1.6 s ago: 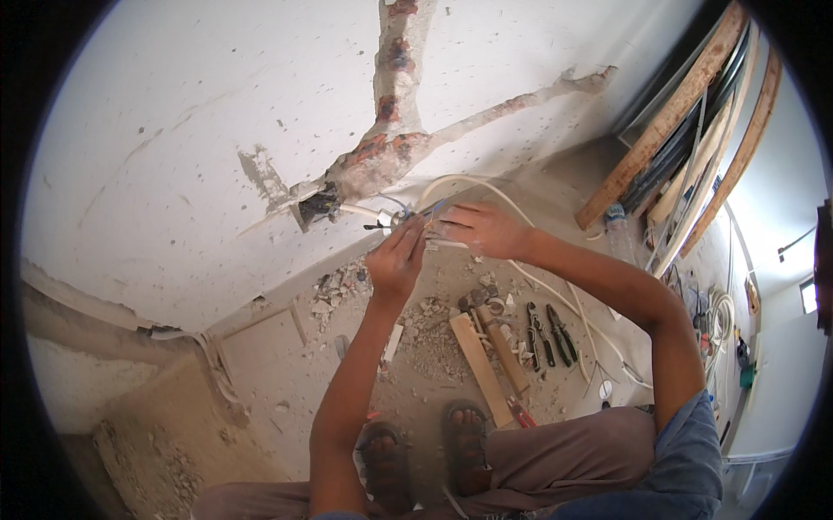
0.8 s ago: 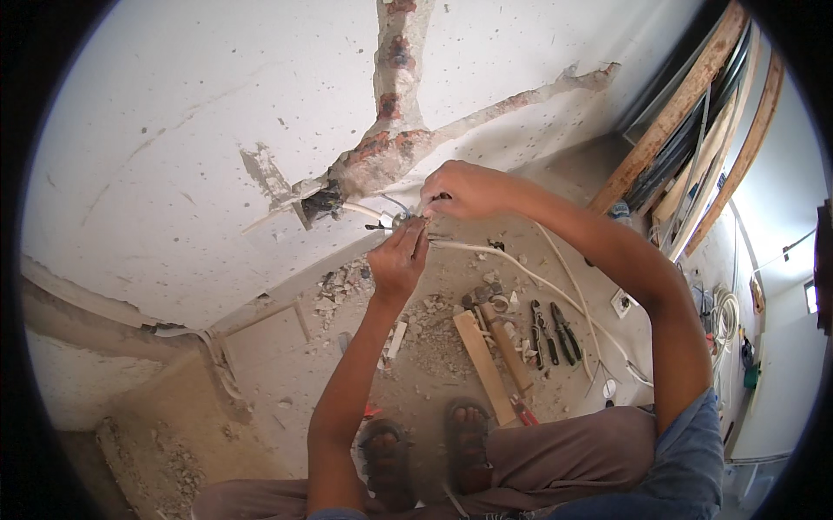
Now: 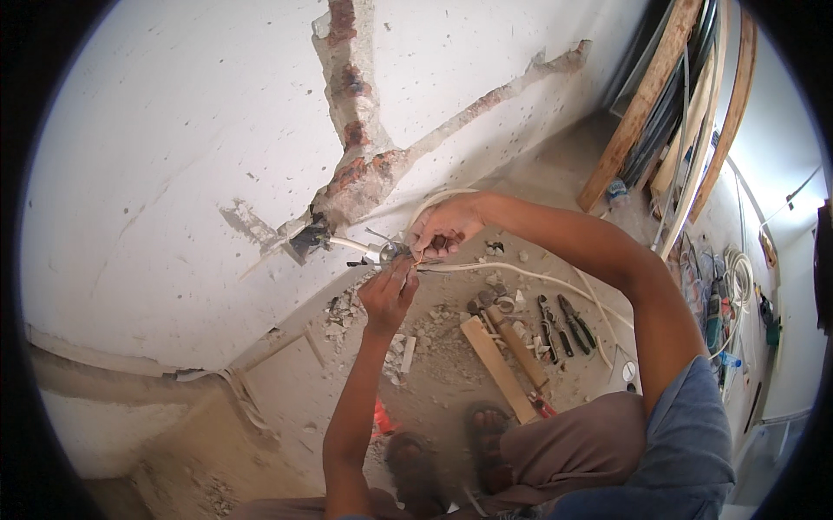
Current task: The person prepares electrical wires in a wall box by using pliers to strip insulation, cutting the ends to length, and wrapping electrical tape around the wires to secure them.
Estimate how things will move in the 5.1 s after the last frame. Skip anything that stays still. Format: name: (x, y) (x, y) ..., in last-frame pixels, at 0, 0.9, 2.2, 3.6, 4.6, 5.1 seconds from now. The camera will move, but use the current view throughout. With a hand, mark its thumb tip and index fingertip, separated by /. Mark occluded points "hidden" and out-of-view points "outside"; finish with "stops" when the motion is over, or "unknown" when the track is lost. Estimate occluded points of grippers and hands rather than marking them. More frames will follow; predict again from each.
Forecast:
green and black handled pliers: (575, 324) (575, 324) (464, 227) (458, 235) (468, 239) (476, 260)
right hand: (417, 250)/(417, 259) (432, 251)/(439, 245) (509, 220)/(493, 209) (499, 227)/(485, 214) (494, 250)/(499, 224) (503, 293)/(506, 268)

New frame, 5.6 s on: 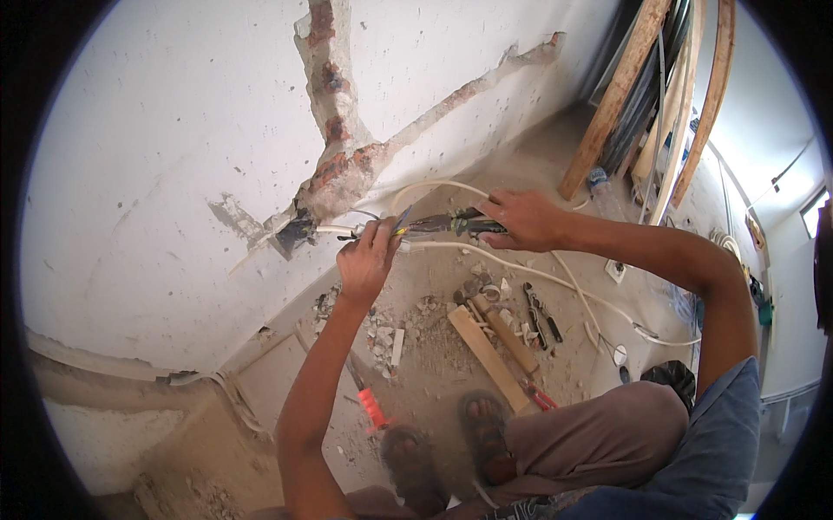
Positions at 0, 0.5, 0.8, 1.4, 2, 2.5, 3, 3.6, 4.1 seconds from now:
green and black handled pliers: (457, 222) (459, 252) (454, 218) (455, 274) (459, 239) (461, 264) (462, 224) (544, 247) (465, 236)
round junction box with wires: (388, 229) (382, 239) (386, 237) (385, 246) (387, 242) (387, 247) (387, 236) (377, 238) (386, 241)
left hand: (395, 240)/(391, 229) (389, 251)/(394, 240) (387, 243)/(391, 232) (389, 258)/(394, 248) (399, 250)/(394, 241) (394, 258)/(395, 250) (394, 239)/(396, 231) (381, 237)/(383, 228) (391, 246)/(390, 236)
right hand: (486, 245)/(480, 205) (489, 284)/(487, 272) (493, 233)/(468, 197) (477, 269)/(468, 304) (492, 257)/(481, 217) (497, 300)/(485, 293) (501, 239)/(482, 201) (556, 294)/(545, 296) (508, 251)/(501, 239)

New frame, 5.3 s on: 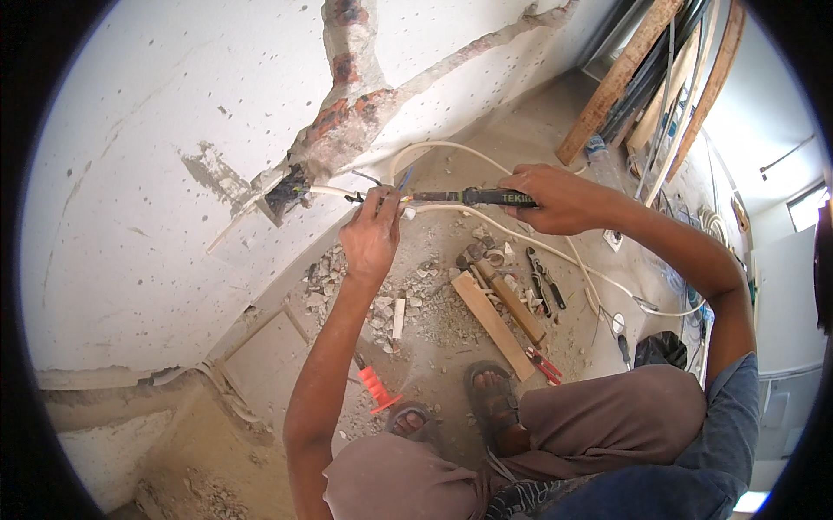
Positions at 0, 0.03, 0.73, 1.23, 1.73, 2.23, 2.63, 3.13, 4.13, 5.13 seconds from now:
green and black handled pliers: (469, 196) (468, 196) (436, 178) (464, 168) (471, 190) (570, 261) (552, 329) stops
black-handled wire cutter: (541, 281) (541, 281) (541, 281) (541, 281) (541, 281) (541, 281) (541, 281) (538, 275) (501, 243) (456, 223)
left hand: (397, 205)/(397, 194) (397, 205)/(396, 194) (355, 190)/(353, 175) (393, 187)/(392, 181) (392, 200)/(394, 192) (393, 218)/(398, 187) (362, 264)/(364, 255) (382, 213)/(382, 195) (394, 188)/(386, 186) (390, 202)/(388, 190)
right hand: (512, 214)/(511, 204) (511, 215)/(509, 204) (479, 194)/(460, 159) (504, 169)/(485, 139) (500, 210)/(498, 216) (567, 282)/(568, 265) (549, 303)/(559, 295) (534, 286)/(547, 282) (506, 271)/(500, 280) (467, 253)/(471, 246)

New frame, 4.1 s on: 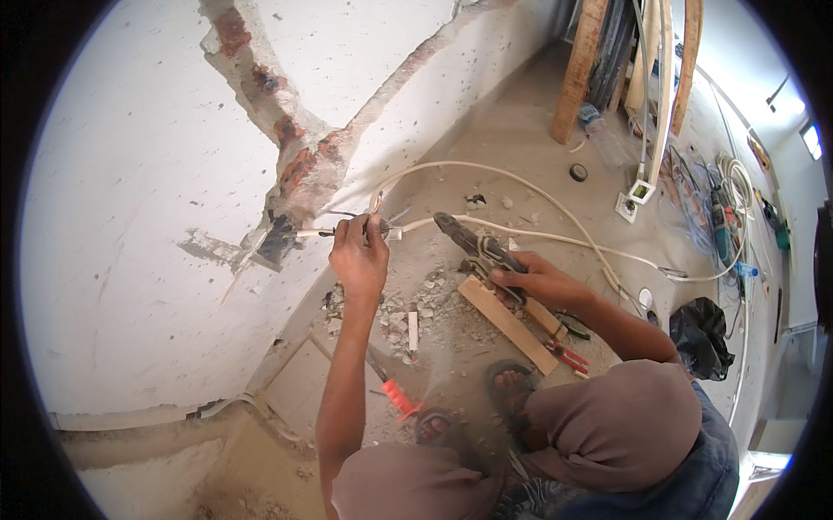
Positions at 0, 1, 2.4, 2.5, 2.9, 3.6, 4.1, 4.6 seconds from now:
black-handled wire cutter: (480, 250) (432, 241) (423, 224) (423, 224) (425, 221) (565, 282) (574, 285) (574, 285)
left hand: (374, 217)/(368, 216) (373, 231)/(369, 220) (363, 285)/(367, 262) (368, 297)/(373, 277) (378, 294)/(382, 285) (371, 326)/(373, 322) (380, 364)/(378, 356) (395, 379)/(396, 375)
right hand: (494, 275)/(493, 284) (453, 265)/(459, 256) (447, 252)/(448, 234) (443, 248)/(449, 232) (429, 242)/(440, 237) (571, 292)/(575, 269) (577, 195)/(575, 186) (560, 181)/(564, 172)

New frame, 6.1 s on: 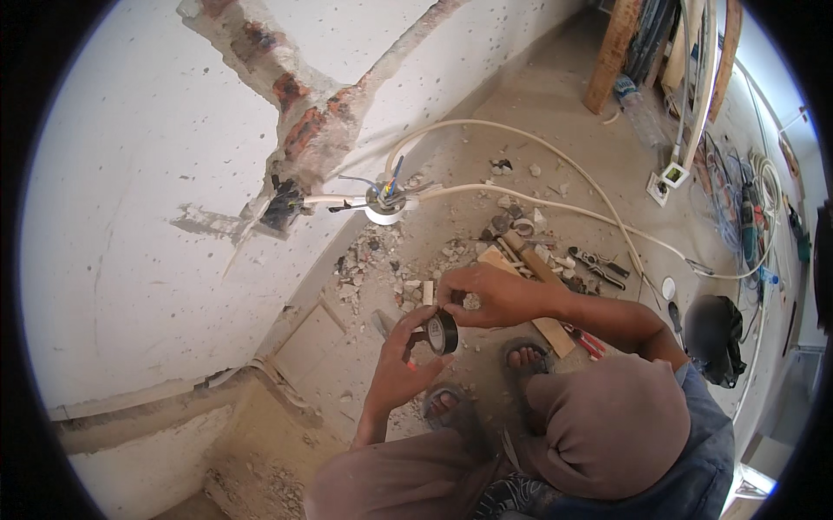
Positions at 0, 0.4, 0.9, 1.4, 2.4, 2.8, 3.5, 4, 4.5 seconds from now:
roll of black electrical tape: (441, 333) (442, 312) (447, 304) (409, 129) (404, 231) (412, 251) (421, 165) (417, 172) (421, 207)
left hand: (447, 358)/(429, 308) (444, 335)/(424, 300) (416, 301)/(417, 307) (352, 147)/(344, 152) (373, 242)/(382, 238) (393, 262)/(389, 258) (363, 179)/(361, 185) (368, 196)/(366, 197) (380, 210)/(380, 201)
right hand: (450, 317)/(447, 307) (452, 331)/(448, 318) (444, 331)/(445, 310) (425, 159)/(401, 133) (441, 241)/(429, 212) (433, 270)/(421, 232) (421, 186)/(424, 165) (422, 195)/(416, 178) (412, 225)/(413, 204)

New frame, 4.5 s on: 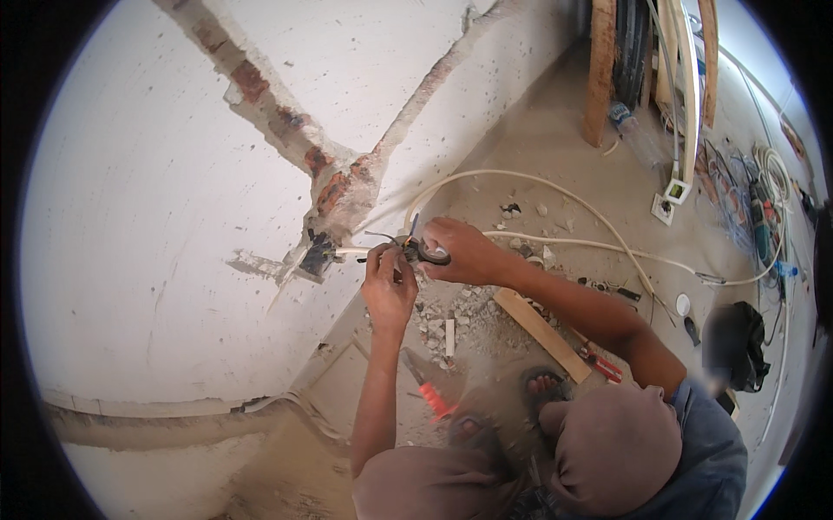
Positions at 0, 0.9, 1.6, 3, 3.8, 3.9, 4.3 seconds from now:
roll of black electrical tape: (435, 252) (435, 262) (388, 220) (407, 247) (422, 225) (430, 244) (428, 225)
right hand: (429, 269)/(430, 250) (425, 278)/(427, 252) (407, 228)/(393, 215) (417, 256)/(408, 241) (445, 236)/(434, 223) (451, 255)/(434, 240) (445, 241)/(432, 219)

